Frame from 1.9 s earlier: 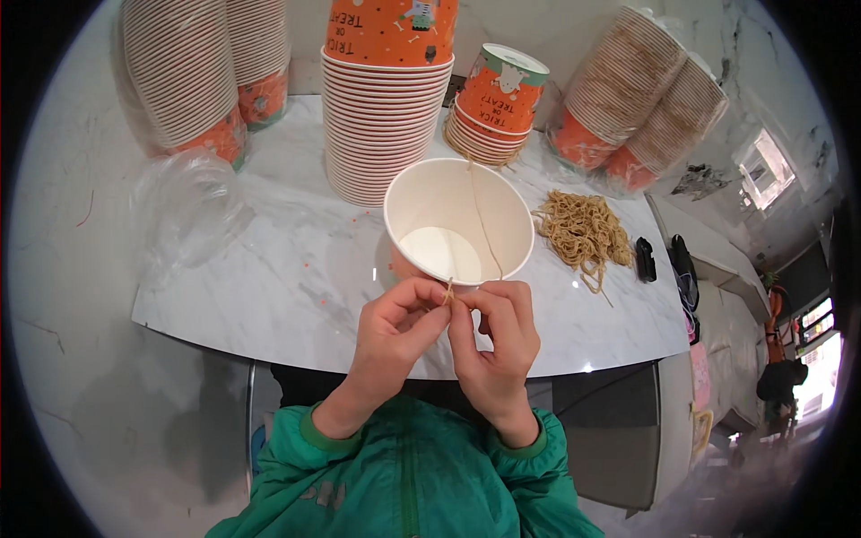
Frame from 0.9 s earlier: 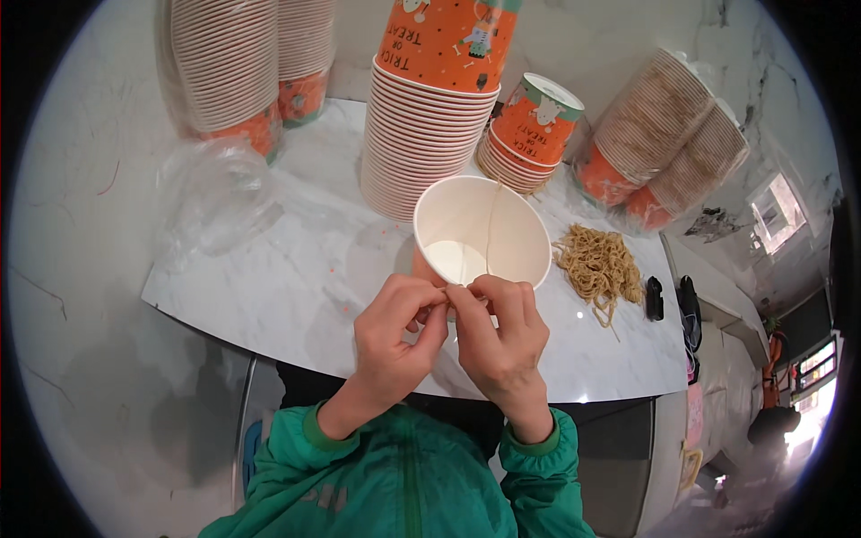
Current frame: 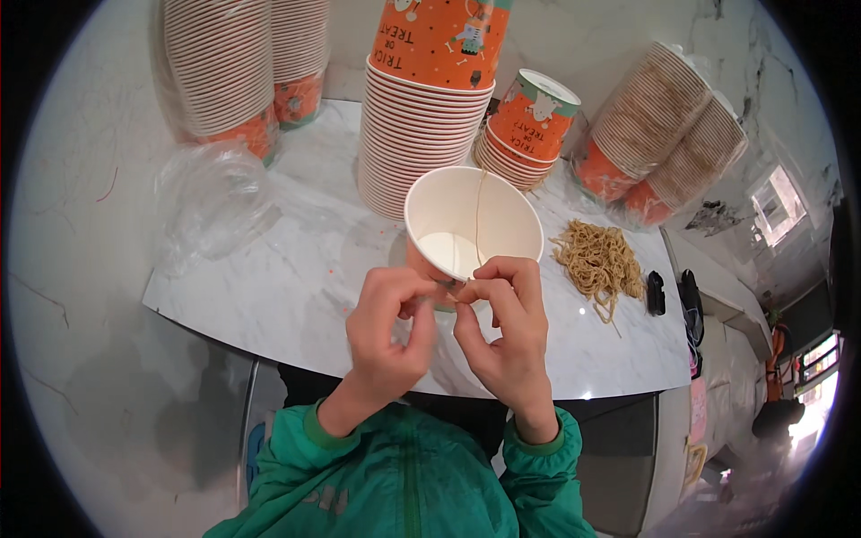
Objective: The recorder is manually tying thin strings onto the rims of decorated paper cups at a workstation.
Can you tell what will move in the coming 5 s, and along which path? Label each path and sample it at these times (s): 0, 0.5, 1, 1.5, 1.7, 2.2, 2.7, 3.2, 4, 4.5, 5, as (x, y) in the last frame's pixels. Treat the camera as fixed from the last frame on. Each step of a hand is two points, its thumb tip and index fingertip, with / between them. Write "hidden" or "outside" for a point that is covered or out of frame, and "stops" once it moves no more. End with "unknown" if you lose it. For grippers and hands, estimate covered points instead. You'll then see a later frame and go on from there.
left hand: (430, 305)/(429, 286) (448, 310)/(451, 297) (460, 316)/(461, 308) (455, 319)/(462, 312) (457, 315)/(459, 310) (465, 313)/(462, 314) (463, 319)/(463, 316) (475, 297)/(474, 293) (444, 287)/(445, 285) stops
right hand: (465, 311)/(469, 297) (470, 313)/(476, 300) (479, 323)/(486, 308) (476, 322)/(482, 307) (473, 322)/(478, 308) (479, 325)/(483, 312) (478, 326)/(473, 316) (474, 319)/(471, 310) (462, 314)/(460, 306) (481, 300)/(458, 297) (467, 308)/(462, 303)

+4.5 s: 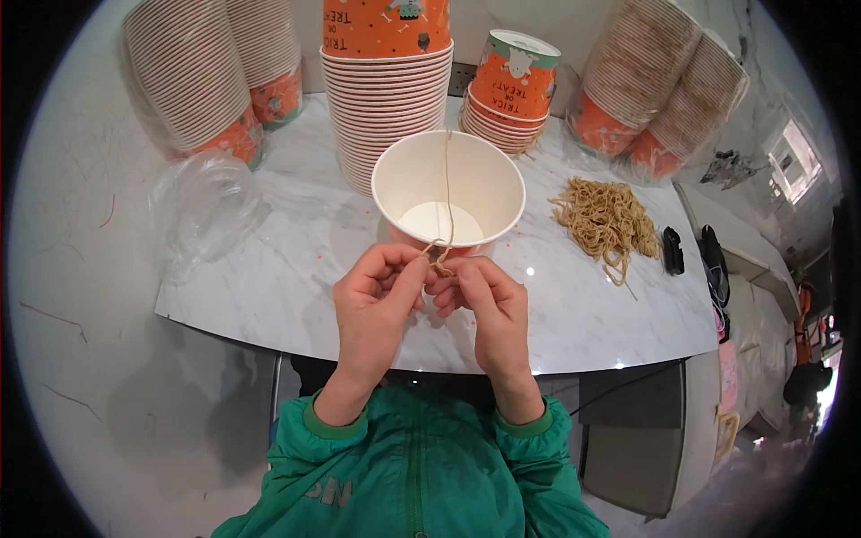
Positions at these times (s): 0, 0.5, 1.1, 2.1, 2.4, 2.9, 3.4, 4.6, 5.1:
piece of tan twine: (451, 225) (452, 224) (449, 224) (454, 223) (451, 223) (442, 224) (444, 226) (440, 194) (455, 202)
left hand: (420, 261)/(423, 258) (422, 263)/(423, 260) (422, 263)/(423, 262) (421, 261)/(422, 260) (419, 263)/(420, 260) (408, 256)/(413, 252) (405, 247)/(409, 241) (395, 248)/(398, 238) (411, 273)/(417, 243)
right hand: (462, 269)/(440, 268) (450, 279)/(446, 274) (453, 276)/(448, 271) (459, 283)/(463, 258) (441, 277)/(448, 260) (434, 276)/(438, 267) (435, 285)/(437, 281) (453, 282)/(412, 223) (456, 277)/(436, 232)

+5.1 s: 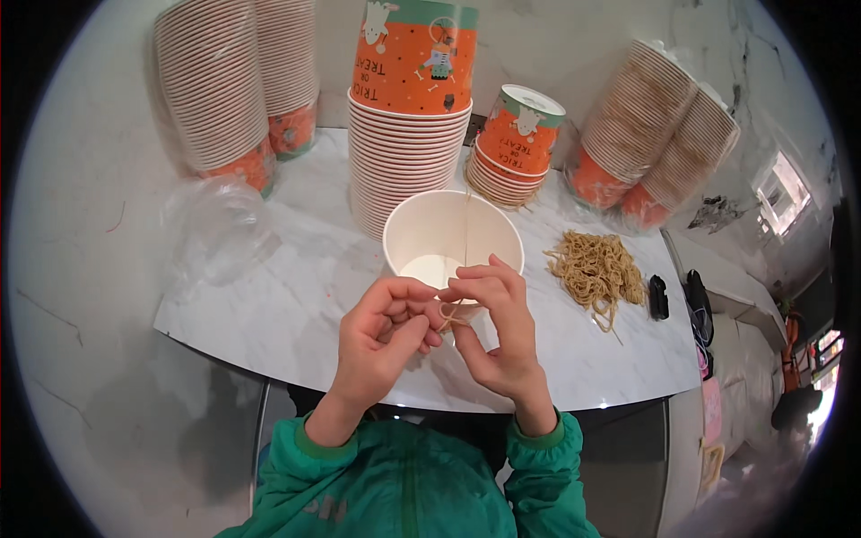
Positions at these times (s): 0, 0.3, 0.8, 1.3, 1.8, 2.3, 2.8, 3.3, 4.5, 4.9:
orange Halloween paper cup: (452, 246) (449, 249) (451, 250) (459, 247) (463, 247) (472, 248) (480, 255) (491, 254) (495, 271) (488, 254)
piece of tan twine: (465, 258) (475, 260) (482, 259) (485, 261) (493, 259) (501, 260) (520, 264) (527, 258) (519, 305) (489, 310)
left hand: (423, 320)/(429, 294) (449, 334)/(453, 309) (462, 322)/(452, 287) (462, 301)/(462, 294) (462, 312)/(459, 309) (467, 312)/(465, 306) (459, 320)/(461, 310) (471, 318)/(473, 305) (424, 291)/(429, 279) (414, 298)/(428, 284)
right hand: (461, 324)/(449, 285) (473, 303)/(475, 280) (490, 293)/(507, 264) (489, 304)/(498, 279) (485, 299)/(492, 295) (478, 307)/(485, 298) (497, 319)/(504, 283) (496, 317)/(502, 306) (554, 314)/(560, 310) (486, 372)/(473, 365)

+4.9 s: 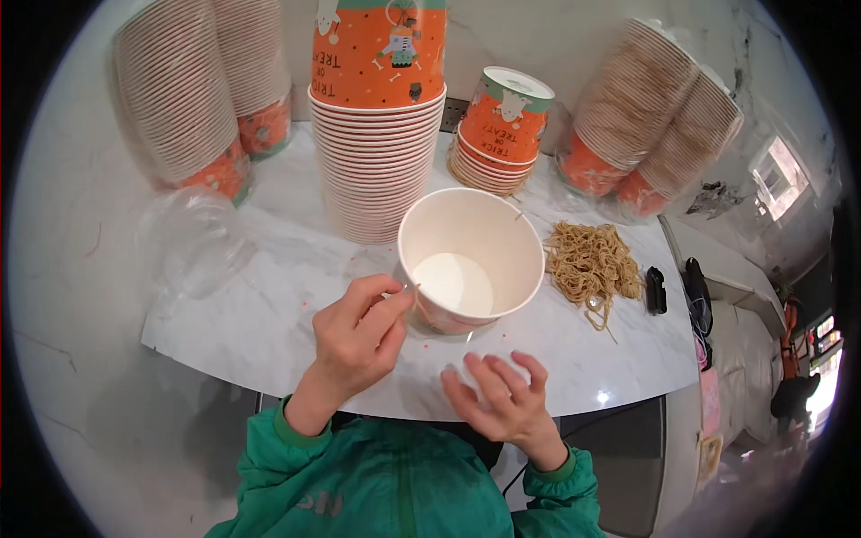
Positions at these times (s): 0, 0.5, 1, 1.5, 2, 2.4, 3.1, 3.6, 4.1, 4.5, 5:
orange Halloween paper cup: (470, 260) (475, 242) (561, 81) (507, 79) (513, 88) (516, 101) (507, 117) stops
left hand: (391, 308)/(404, 295) (366, 305)/(378, 293) (371, 308)/(377, 296) (372, 308)/(382, 299) (378, 310)/(384, 300) (381, 312)/(385, 302) (381, 307)/(385, 299) (388, 310)/(390, 303) (387, 312)/(389, 305) (388, 314)/(390, 307) (392, 316)/(395, 309)
right hand: (471, 381)/(456, 376) (531, 303)/(520, 285) (600, 144)/(591, 133) (541, 121)/(531, 119) (534, 136)/(524, 137) (530, 146)/(519, 151) (515, 151)/(513, 157) (479, 181)/(483, 176) (479, 168)/(486, 170) (472, 167)/(475, 168) (492, 107)/(499, 96)

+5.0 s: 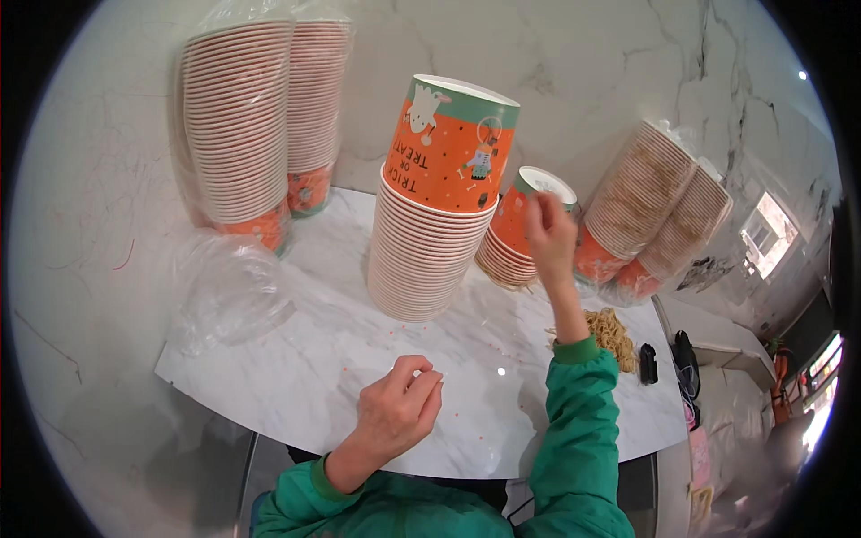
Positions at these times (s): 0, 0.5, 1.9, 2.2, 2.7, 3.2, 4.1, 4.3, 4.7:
orange Halloween paper cup: (452, 144) (451, 145) (542, 299) (531, 362) (465, 418) (453, 349) (490, 366) (489, 365) (473, 359)
tall stack of orange paper cups: (426, 233) (426, 233) (426, 233) (426, 233) (426, 233) (426, 233) (421, 213) (381, 206) (363, 212)
left hand: (432, 385)/(437, 380) (437, 381)/(435, 379) (455, 397)/(468, 386) (465, 439)/(486, 421) (496, 500)/(480, 455) (509, 403)/(497, 399) (513, 266)/(490, 238) (477, 263)/(443, 239) (466, 298)/(467, 299)
right hand: (526, 207)/(532, 197) (472, 101)/(473, 100) (594, 318)/(581, 302) (554, 340)/(537, 327) (483, 360)/(470, 356) (528, 334)/(517, 329) (542, 330)/(532, 326) (547, 330)/(538, 324) (534, 334)/(529, 324)

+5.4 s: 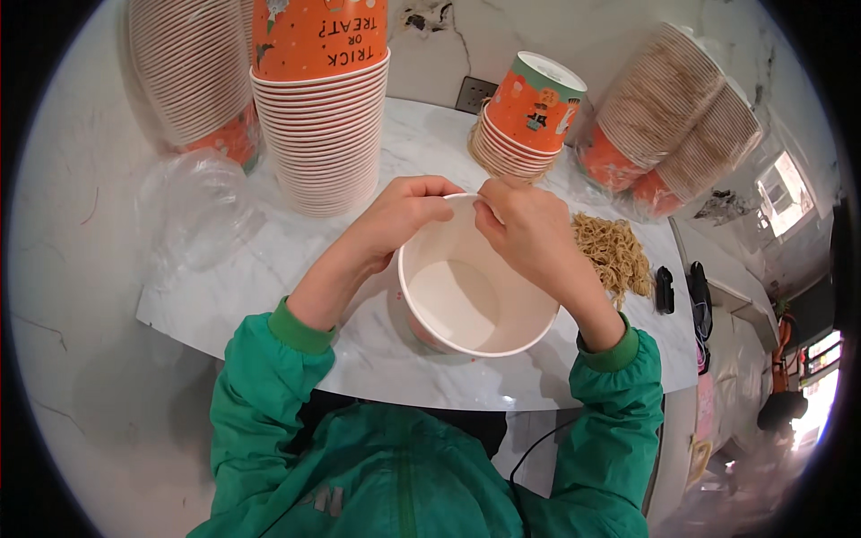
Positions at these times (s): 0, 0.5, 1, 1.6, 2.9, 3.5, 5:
orange Halloween paper cup: (476, 276) (477, 277) (499, 279) (492, 212) (490, 200) (490, 200) (483, 188)
piece of tan twine: hidden hidden hidden hidden (501, 348) (503, 329) (493, 336)
left hand: (446, 216)/(467, 206) (446, 215)/(463, 206) (481, 283)/(488, 254) (471, 265)/(492, 252) (470, 300)/(476, 296) (465, 282)/(473, 278) (444, 236)/(468, 214)
right hand: (484, 209)/(496, 211) (487, 208)/(503, 203) (604, 252)/(606, 251) (528, 281)/(530, 276) (520, 341)/(516, 293) (503, 292)/(498, 269) (487, 261)/(484, 269)

